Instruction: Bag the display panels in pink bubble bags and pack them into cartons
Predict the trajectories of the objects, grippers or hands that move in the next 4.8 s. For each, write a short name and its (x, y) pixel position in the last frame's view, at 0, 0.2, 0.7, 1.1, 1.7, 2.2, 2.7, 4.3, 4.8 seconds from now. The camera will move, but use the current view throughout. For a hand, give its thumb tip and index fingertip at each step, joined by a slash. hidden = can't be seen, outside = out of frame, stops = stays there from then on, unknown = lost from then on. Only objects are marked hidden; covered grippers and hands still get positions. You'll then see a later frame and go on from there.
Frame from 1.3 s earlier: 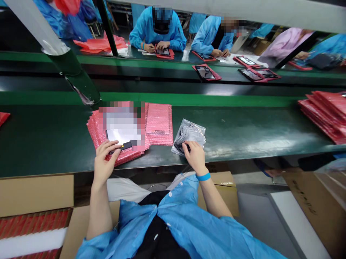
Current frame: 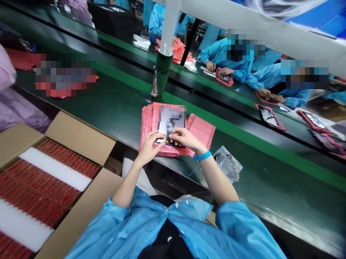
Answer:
pink bubble bag: (201, 132) (201, 132) (201, 132) (201, 132) (201, 132) (201, 132) (204, 137) (189, 129) (172, 130)
silver display panel with black border: hidden hidden hidden hidden hidden hidden hidden (225, 175) (219, 158)
left hand: (163, 143)/(165, 138) (163, 143)/(164, 138) (163, 143)/(164, 138) (164, 143)/(166, 135) (164, 143)/(168, 135) (164, 144)/(167, 137) (165, 143)/(166, 136) (177, 106)/(172, 104) (169, 132)/(167, 120)
right hand: (167, 136)/(173, 138) (165, 137)/(171, 140) (165, 137)/(171, 141) (166, 139)/(171, 137) (171, 142)/(168, 140) (174, 148)/(171, 140) (200, 146)/(196, 146) (243, 190)/(238, 190) (229, 176)/(227, 174)

